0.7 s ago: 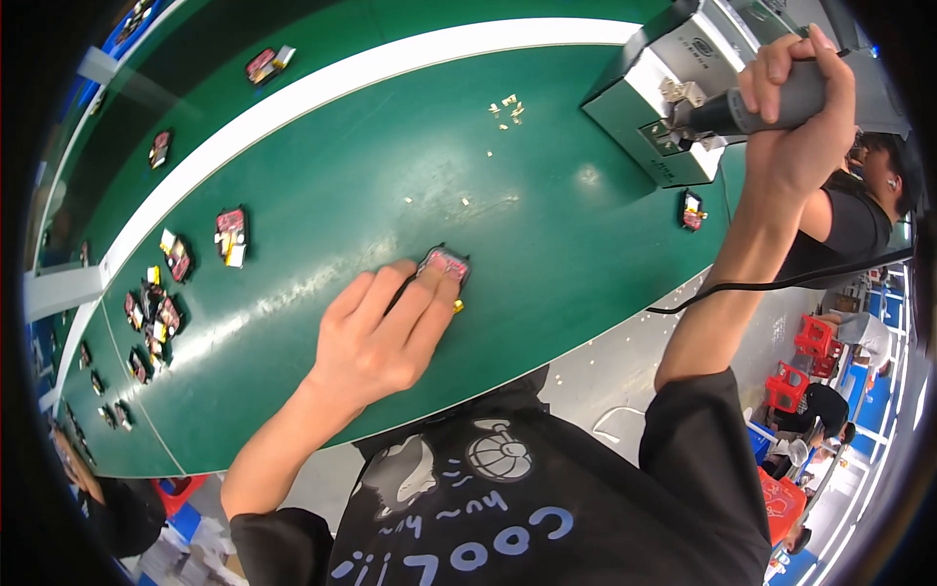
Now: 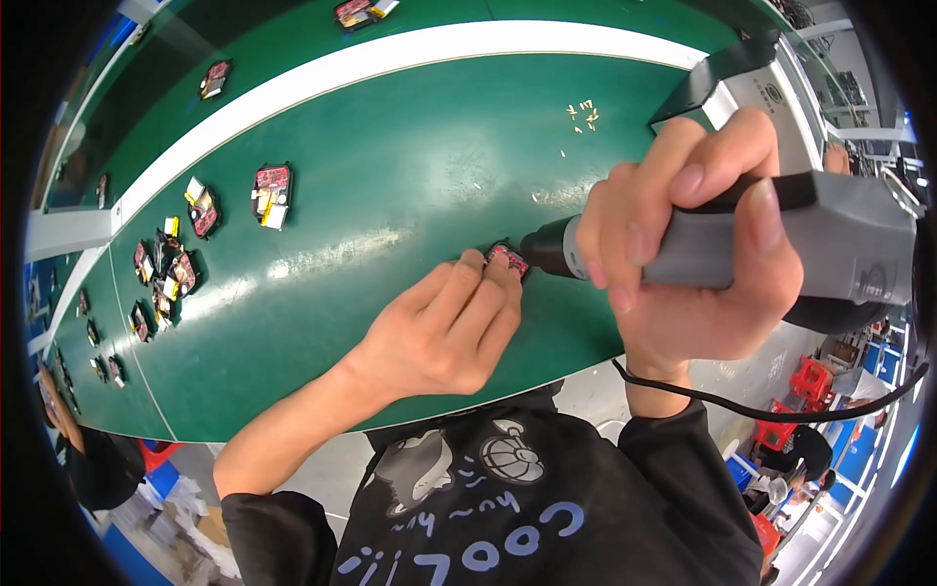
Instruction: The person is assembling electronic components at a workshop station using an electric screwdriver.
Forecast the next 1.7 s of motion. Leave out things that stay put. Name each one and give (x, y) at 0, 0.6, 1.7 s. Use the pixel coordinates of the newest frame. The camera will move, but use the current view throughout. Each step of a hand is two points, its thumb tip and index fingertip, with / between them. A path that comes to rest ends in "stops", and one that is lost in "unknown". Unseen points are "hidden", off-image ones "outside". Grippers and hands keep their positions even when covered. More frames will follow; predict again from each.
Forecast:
grey electric screwdriver: (725, 246) (700, 254) (740, 287)
right hand: (792, 201)/(702, 190) (730, 230)/(655, 202) (813, 262)/(747, 225)

